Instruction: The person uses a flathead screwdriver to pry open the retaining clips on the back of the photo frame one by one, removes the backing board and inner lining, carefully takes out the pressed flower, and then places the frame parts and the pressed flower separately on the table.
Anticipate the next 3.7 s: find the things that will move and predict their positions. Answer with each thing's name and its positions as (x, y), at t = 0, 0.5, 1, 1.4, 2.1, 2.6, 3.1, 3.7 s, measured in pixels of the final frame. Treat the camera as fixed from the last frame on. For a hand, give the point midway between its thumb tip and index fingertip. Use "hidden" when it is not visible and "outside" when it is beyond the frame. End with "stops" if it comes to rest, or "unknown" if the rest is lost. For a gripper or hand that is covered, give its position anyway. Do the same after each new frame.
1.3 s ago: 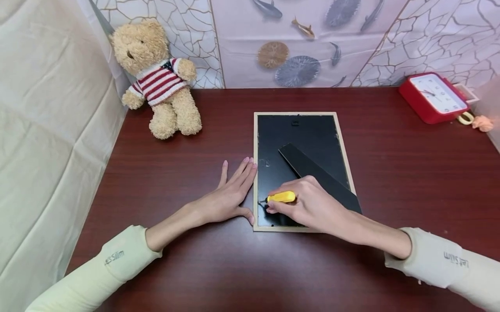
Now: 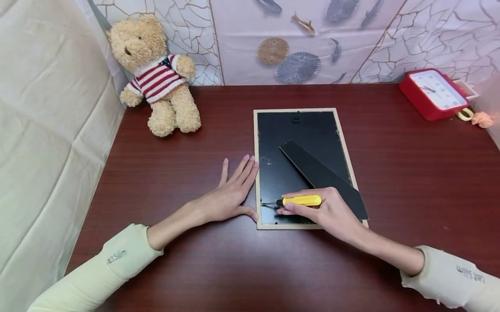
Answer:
yellow-handled flathead screwdriver: (294, 202) (274, 192) (289, 191) (291, 190) (265, 185) (281, 189) (288, 192) (287, 186)
right hand: (286, 203) (271, 202) (284, 196) (286, 194) (267, 198) (277, 193) (283, 199) (282, 195)

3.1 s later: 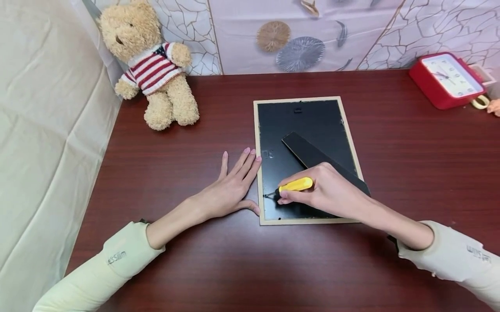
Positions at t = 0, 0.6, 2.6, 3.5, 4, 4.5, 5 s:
yellow-handled flathead screwdriver: (290, 187) (289, 181) (394, 153) (371, 107) (386, 124) (401, 166) (404, 191)
light wooden photo frame: (306, 159) (306, 159) (306, 159) (301, 149) (305, 151) (314, 154) (315, 157)
black backing board with stand: (306, 158) (306, 158) (306, 158) (301, 149) (305, 151) (314, 154) (315, 157)
right hand: (284, 194) (283, 190) (388, 145) (357, 108) (384, 128) (402, 179) (390, 197)

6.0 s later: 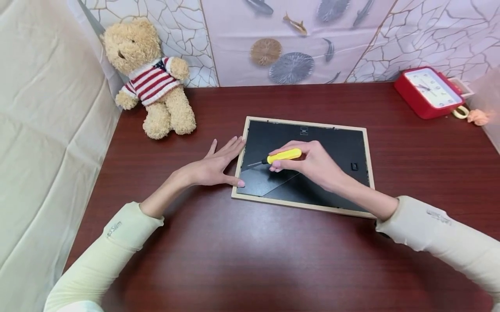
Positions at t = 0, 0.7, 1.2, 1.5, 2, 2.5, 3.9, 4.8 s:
yellow-handled flathead screwdriver: (276, 159) (268, 158) (258, 153) (249, 148) (240, 147) (273, 131) (258, 110) (266, 120)
right hand: (278, 160) (267, 163) (257, 158) (250, 156) (245, 155) (275, 136) (261, 117) (270, 124)

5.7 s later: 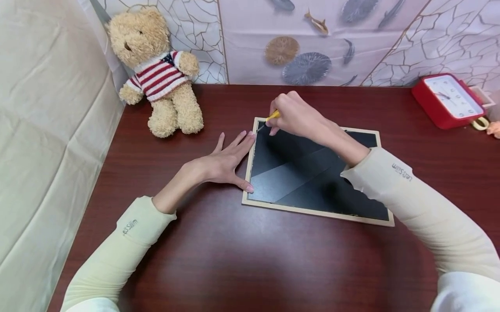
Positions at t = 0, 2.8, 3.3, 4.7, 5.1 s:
yellow-handled flathead screwdriver: (271, 118) outside stops
light wooden photo frame: (317, 170) (317, 167) (306, 177) (300, 179) (301, 180)
black backing board with stand: (317, 170) (317, 167) (306, 177) (299, 178) (301, 178)
left hand: (260, 162) (272, 127) (250, 144) (256, 183) (256, 176)

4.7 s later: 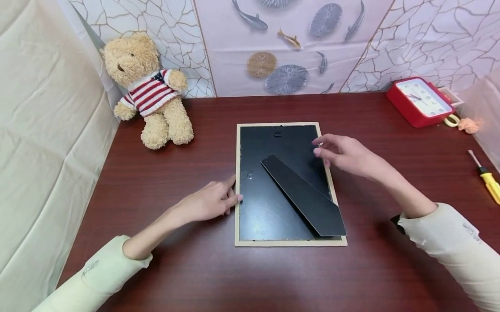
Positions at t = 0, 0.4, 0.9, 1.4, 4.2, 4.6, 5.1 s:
black backing board with stand: (285, 180) (287, 180) (287, 179) (288, 175) (433, 190) (425, 189) (425, 189)
left hand: (246, 187) (246, 181) (247, 171) (248, 165) (382, 173) (273, 172) (245, 171)
right hand: (317, 151) (290, 163) (289, 161) (291, 154) (447, 160) (313, 178) (304, 182)

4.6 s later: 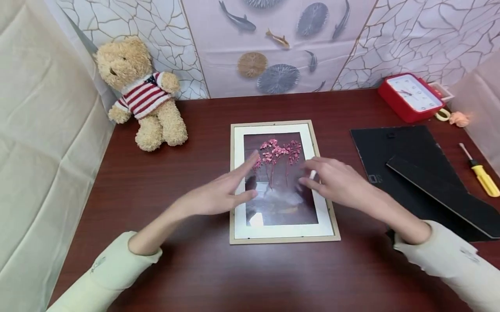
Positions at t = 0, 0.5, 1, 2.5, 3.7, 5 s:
small pink pressed flower sprig: (292, 155) (293, 153) (297, 152) (287, 151) (353, 105) hidden
left hand: (264, 170) (239, 170) stops
right hand: (305, 174) (297, 179) (314, 179) (304, 172) (360, 123) unknown

